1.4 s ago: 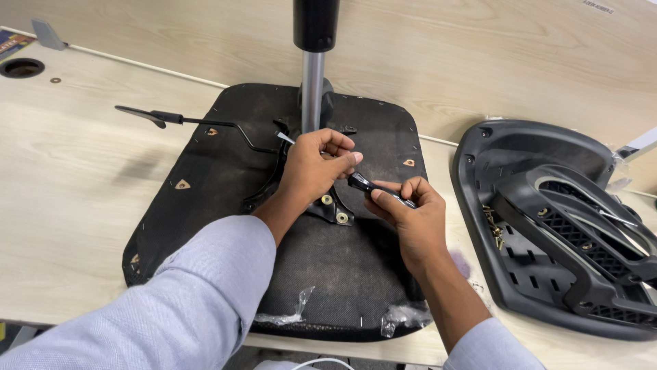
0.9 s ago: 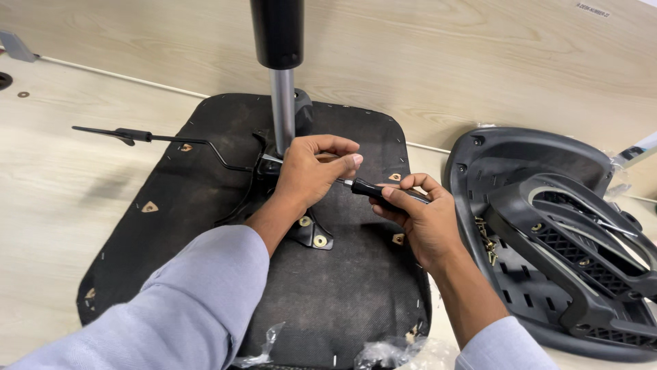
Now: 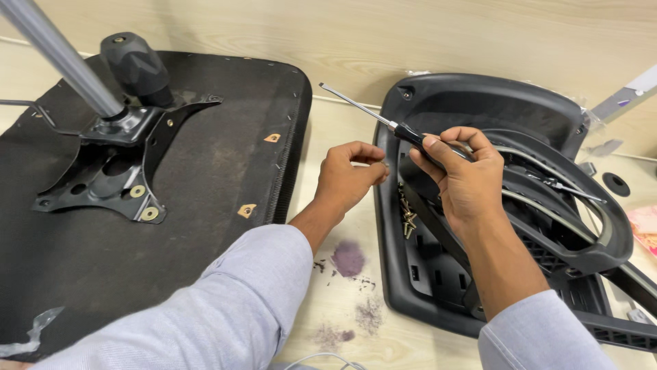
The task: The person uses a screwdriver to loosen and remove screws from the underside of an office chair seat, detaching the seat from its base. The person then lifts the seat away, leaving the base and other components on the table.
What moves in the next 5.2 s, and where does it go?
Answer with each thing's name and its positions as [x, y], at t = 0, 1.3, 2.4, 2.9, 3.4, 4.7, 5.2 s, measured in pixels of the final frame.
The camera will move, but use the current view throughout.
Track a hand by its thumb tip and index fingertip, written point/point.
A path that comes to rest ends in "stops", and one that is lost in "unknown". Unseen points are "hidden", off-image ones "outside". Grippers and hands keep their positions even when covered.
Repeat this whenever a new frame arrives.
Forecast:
black-handled screwdriver: [402, 132] [430, 146] [308, 152] [302, 175] [304, 168] [298, 166] [313, 169]
black chair seat: [154, 206] [154, 206] [154, 206] [163, 230] [169, 231] [160, 234] [158, 237]
chair base with gas lift and mounting plate: [46, 39] [46, 39] [46, 39] [50, 31] [59, 28] [83, 47] [83, 45]
left hand: [383, 168]/[382, 158] [388, 205]/[387, 192] [176, 117]/[148, 101] [115, 61]/[57, 71] [119, 49]/[126, 70] [128, 70]/[126, 77] [134, 70]/[123, 79]
right hand: [431, 139]/[443, 138] [457, 154]/[463, 150] [300, 186]/[311, 166] [263, 199]/[282, 207] [266, 194]/[285, 202] [280, 198]/[296, 202] [303, 199]/[309, 202]

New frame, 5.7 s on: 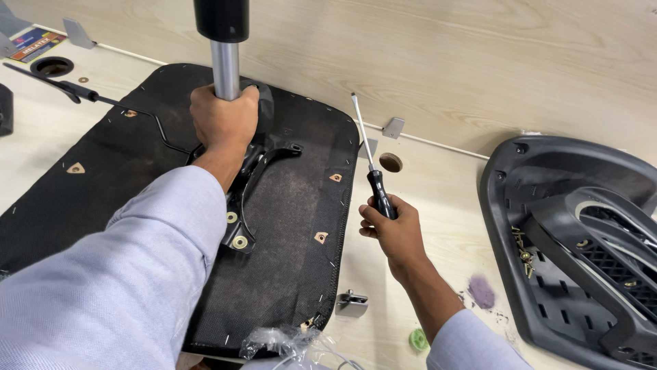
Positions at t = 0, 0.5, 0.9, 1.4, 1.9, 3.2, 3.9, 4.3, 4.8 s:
black-handled screwdriver: [375, 177] [400, 181] [441, 200] [507, 225] [514, 226] [518, 260] [502, 317] [440, 332] [410, 271]
black chair seat: [224, 247] [224, 247] [224, 247] [224, 247] [224, 247] [224, 247] [224, 247] [224, 247] [144, 199]
chair base with gas lift and mounting plate: [225, 60] [312, 95] [405, 137] [463, 157] [462, 162] [469, 178] [487, 194] stops
left hand: [249, 95]/[243, 107] [323, 128]/[316, 135] [406, 160]/[399, 174] [460, 174]/[450, 187] [456, 175]/[448, 190] [464, 207]/[440, 180] [412, 211]/[392, 187] [359, 226]/[327, 200] [320, 183]/[298, 160]
right hand: [362, 208]/[366, 208] [387, 214]/[391, 212] [433, 234]/[436, 229] [507, 259]/[509, 254] [528, 267]/[525, 259] [525, 308]/[526, 302] [513, 346]/[504, 360] [444, 369]/outside [406, 302]/[408, 317]

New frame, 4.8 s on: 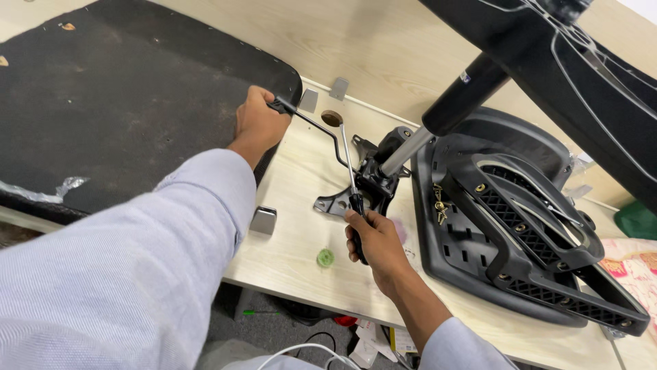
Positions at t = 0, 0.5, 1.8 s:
black-handled screwdriver: [355, 199] [276, 157] [222, 140]
black chair seat: [128, 108] [130, 110] [114, 111]
left hand: [287, 121]/[269, 101] [233, 139]/[228, 112] [194, 152]/[192, 123]
right hand: [348, 214]/[349, 228] [269, 176]/[271, 167] [235, 183]/[233, 157]

